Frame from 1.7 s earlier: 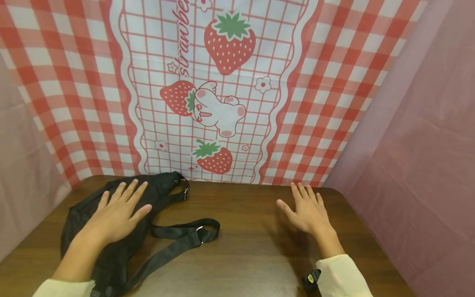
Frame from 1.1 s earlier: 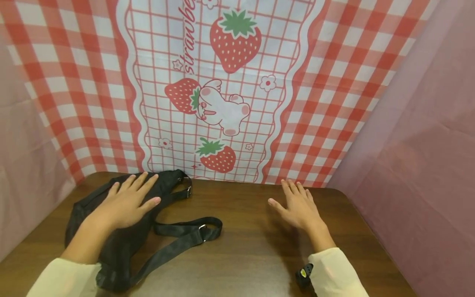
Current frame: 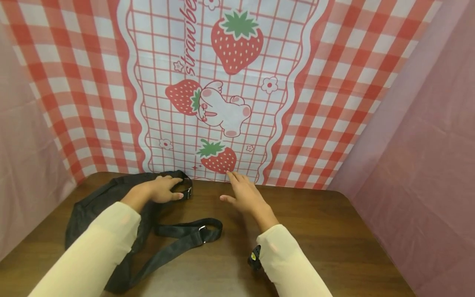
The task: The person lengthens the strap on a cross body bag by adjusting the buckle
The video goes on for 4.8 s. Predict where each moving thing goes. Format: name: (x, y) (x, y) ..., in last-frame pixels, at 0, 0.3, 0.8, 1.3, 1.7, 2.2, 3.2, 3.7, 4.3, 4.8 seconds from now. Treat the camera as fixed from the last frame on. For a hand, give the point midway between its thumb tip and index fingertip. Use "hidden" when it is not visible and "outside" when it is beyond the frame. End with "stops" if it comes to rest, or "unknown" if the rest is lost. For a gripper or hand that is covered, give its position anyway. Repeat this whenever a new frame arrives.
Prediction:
black crossbody bag: (114, 221) (114, 221) (114, 221) (112, 224) (109, 226) (107, 228) (104, 232) stops
left hand: (188, 187) (187, 191) (188, 194) (193, 184) (197, 180) (199, 172) (196, 172) (196, 167) (196, 171) (199, 173)
right hand: (228, 183) (221, 186) (207, 190) (203, 186) (204, 179) (204, 176) (202, 168) (201, 169) (201, 171) (201, 174)

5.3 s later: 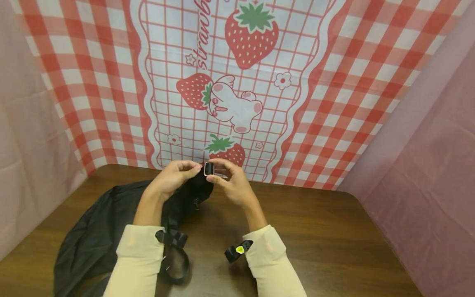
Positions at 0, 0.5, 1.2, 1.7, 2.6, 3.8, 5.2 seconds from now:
left hand: (207, 168) (210, 168) (209, 169) (207, 168) (204, 170) (212, 165) (211, 158)

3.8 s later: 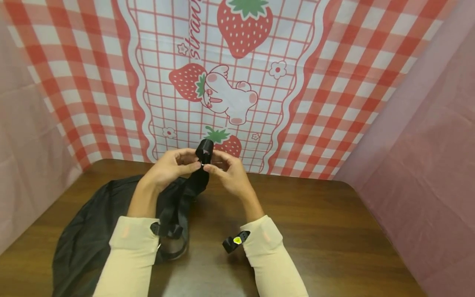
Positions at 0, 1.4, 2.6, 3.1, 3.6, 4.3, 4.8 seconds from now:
left hand: (208, 159) (206, 151) (198, 144) (197, 143) (201, 147) (207, 149) (209, 151)
right hand: (210, 159) (210, 159) (216, 169) (218, 174) (216, 167) (212, 154) (212, 153)

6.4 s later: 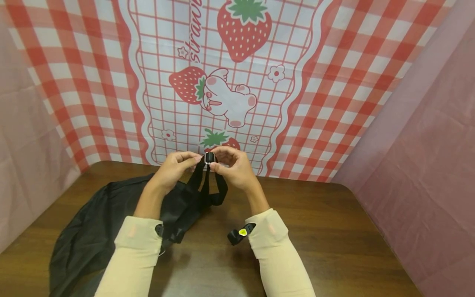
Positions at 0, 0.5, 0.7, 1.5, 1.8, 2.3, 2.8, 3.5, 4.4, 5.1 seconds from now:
right hand: (214, 159) (213, 161) (213, 163) (216, 162) (215, 162) (212, 163) (212, 163) (210, 161) (209, 171) (215, 179)

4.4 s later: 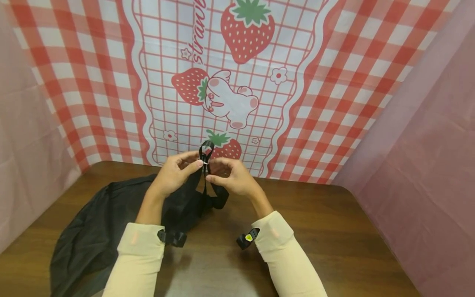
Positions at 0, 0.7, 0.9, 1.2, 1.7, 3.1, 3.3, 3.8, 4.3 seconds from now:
left hand: (206, 158) (204, 155) (203, 154) (202, 154) (203, 154) (207, 164) (203, 168) (204, 171) (200, 180)
right hand: (211, 172) (217, 180) (220, 183) (223, 186) (227, 185) (216, 164) (217, 164) (214, 170) (214, 166)

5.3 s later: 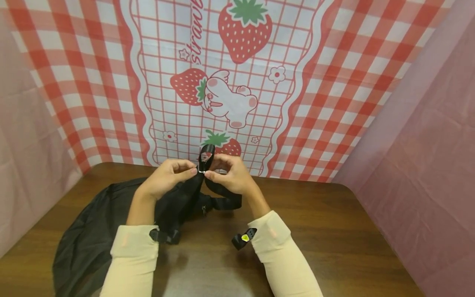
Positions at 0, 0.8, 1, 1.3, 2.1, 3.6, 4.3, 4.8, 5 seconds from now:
left hand: (203, 172) (200, 167) (202, 165) (203, 167) (201, 165) (197, 164) stops
right hand: (211, 169) (207, 170) (208, 168) (207, 168) (205, 180) (216, 190) (224, 201) (229, 207) (230, 209)

